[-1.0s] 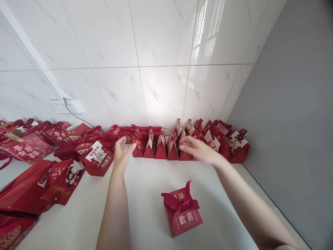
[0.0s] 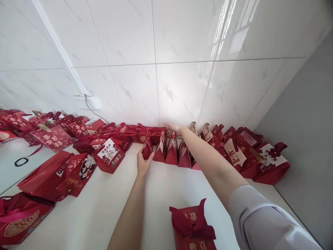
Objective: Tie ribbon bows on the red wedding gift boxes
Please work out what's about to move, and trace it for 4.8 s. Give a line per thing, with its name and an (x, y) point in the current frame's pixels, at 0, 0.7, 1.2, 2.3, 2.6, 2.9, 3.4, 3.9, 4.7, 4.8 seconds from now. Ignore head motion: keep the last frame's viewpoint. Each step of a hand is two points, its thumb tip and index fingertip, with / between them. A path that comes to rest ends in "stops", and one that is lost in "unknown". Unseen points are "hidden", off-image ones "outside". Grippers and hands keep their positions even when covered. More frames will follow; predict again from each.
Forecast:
triangular red gift box with picture tag: (160, 149) (160, 149) (160, 149) (160, 149) (162, 147) (160, 149) (155, 148) (155, 144) (158, 147) (158, 147)
triangular red gift box with white tag: (172, 151) (172, 151) (172, 151) (172, 151) (172, 151) (171, 148) (166, 146) (172, 144) (173, 136) (175, 136)
triangular red gift box with pink tag: (184, 154) (185, 152) (186, 153) (185, 152) (185, 152) (186, 151) (179, 148) (185, 147) (185, 137) (187, 136)
left hand: (152, 153)/(144, 148) (151, 154)/(145, 148) (148, 154)/(142, 151) (160, 158)/(151, 148) (168, 157)/(157, 146) (165, 155)/(157, 149) (159, 154)/(152, 148) (157, 152)/(151, 148) (159, 155)/(152, 149) (160, 155)/(152, 149)

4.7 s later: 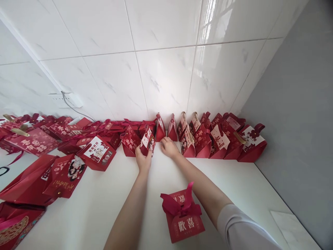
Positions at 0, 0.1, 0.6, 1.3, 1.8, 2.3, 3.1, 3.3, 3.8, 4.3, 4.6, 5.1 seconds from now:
square red gift box with ribbon bow: (183, 216) (183, 216) (183, 216) (183, 216) (183, 216) (183, 216) (183, 216) (183, 216) (183, 216) (183, 216) (177, 193) (176, 193)
triangular red floral gift box: (130, 142) (130, 142) (130, 142) (150, 148) (166, 146) stops
triangular red gift box with picture tag: (147, 142) (148, 142) (163, 146) (178, 146) stops
red gift box with white double-happiness tag: (97, 153) (97, 153) (97, 153) (97, 153) (97, 153) (120, 148) (154, 142) stops
left hand: (150, 149)/(142, 144) (150, 149)/(142, 144) (168, 156)/(160, 148) (153, 158)/(142, 152) (153, 154)/(145, 144) unknown
right hand: (162, 145)/(160, 143) (163, 145)/(161, 144) (175, 168)/(171, 169) (188, 174)/(184, 176) (188, 176)/(184, 178) (187, 176)/(184, 178) (191, 178)/(187, 177) (201, 185)/(193, 184) (205, 205)/(204, 188) (206, 210)/(201, 198) (207, 207)/(202, 211) (185, 188)/(189, 186)

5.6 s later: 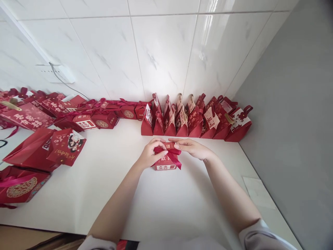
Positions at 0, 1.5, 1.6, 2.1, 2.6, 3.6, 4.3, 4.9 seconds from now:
square red gift box with ribbon bow: (166, 157) (170, 156) (170, 156) (167, 156) (166, 154) (171, 154) (171, 157) (173, 158)
left hand: (167, 151)/(166, 150) (163, 151)/(160, 155) (162, 150)/(160, 155) (167, 159)/(166, 155) (157, 144)/(152, 148) (157, 164)/(150, 175) (151, 151)/(151, 166) (174, 153)/(172, 154)
right hand: (174, 147)/(171, 153) (180, 155)/(179, 154) (180, 155)/(179, 155) (175, 150)/(177, 155) (174, 148)/(177, 152) (177, 146)/(172, 149) (179, 143)/(174, 148) (179, 147)/(180, 155)

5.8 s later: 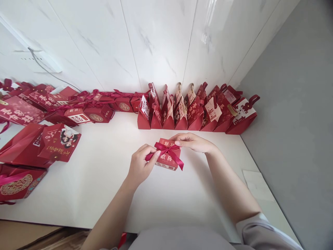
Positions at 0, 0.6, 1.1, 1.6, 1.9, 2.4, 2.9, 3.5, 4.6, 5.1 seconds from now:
square red gift box with ribbon bow: (168, 153) (168, 154) (166, 154) (167, 154) (167, 154) (167, 155) (167, 156) (165, 157) (163, 158) (162, 158)
left hand: (158, 152)/(157, 157) (158, 154)/(149, 160) (155, 157)/(147, 164) (155, 158)/(149, 166) (148, 148)/(153, 155) (162, 150)/(163, 142) (159, 157)/(156, 151) (155, 147)/(154, 154) (162, 156)/(161, 155) (161, 158)/(160, 156)
right hand: (176, 143)/(175, 149) (173, 145)/(182, 147) (174, 143)/(173, 148) (176, 138)/(169, 142) (176, 138)/(169, 141) (175, 142)/(175, 144) (181, 160)/(186, 160) (178, 159)/(185, 164) (168, 151)/(172, 157) (169, 152)/(175, 157)

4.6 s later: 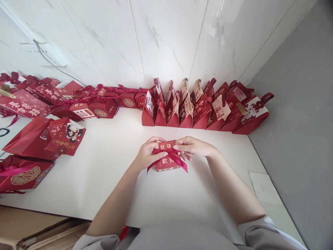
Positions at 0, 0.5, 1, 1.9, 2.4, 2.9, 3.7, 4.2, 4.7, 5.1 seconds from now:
square red gift box with ribbon bow: (168, 156) (167, 155) (166, 155) (170, 151) (171, 151) (171, 151) (166, 153) (168, 146) (166, 143) (166, 140)
left hand: (167, 154)/(165, 152) (166, 155)/(165, 154) (165, 154)/(165, 154) (163, 161)/(165, 167) (153, 145)/(149, 153) (158, 158)/(155, 164) (160, 169)/(163, 145) (163, 153)/(161, 140) (156, 143)/(159, 143) (156, 141)/(161, 145)
right hand: (174, 148)/(177, 155) (174, 149)/(180, 155) (176, 150)/(184, 154) (176, 138)/(177, 148) (176, 139)/(176, 147) (178, 140)/(181, 145) (187, 163)/(178, 136) (172, 155)/(182, 134) (175, 147)/(174, 133) (177, 144)/(175, 132)

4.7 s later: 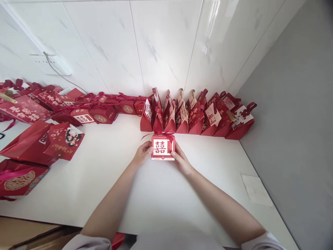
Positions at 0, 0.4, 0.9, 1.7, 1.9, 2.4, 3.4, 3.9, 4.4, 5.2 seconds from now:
left hand: (154, 147)/(157, 147) (154, 145)/(159, 150) (155, 148)/(160, 148) (154, 147)/(157, 140) (162, 155)/(161, 138) (152, 145)/(156, 139) (153, 145)/(159, 140) (156, 146)/(156, 138) (151, 141)/(157, 138) (150, 141)/(158, 140)
right hand: (172, 150)/(171, 137) (173, 147)/(172, 137) (174, 147)/(173, 137) (180, 147)/(177, 137) (177, 149)/(177, 135) (172, 153)/(173, 135) (171, 155)/(177, 135) (169, 156)/(177, 138) (172, 152)/(172, 138) (171, 154)/(174, 139)

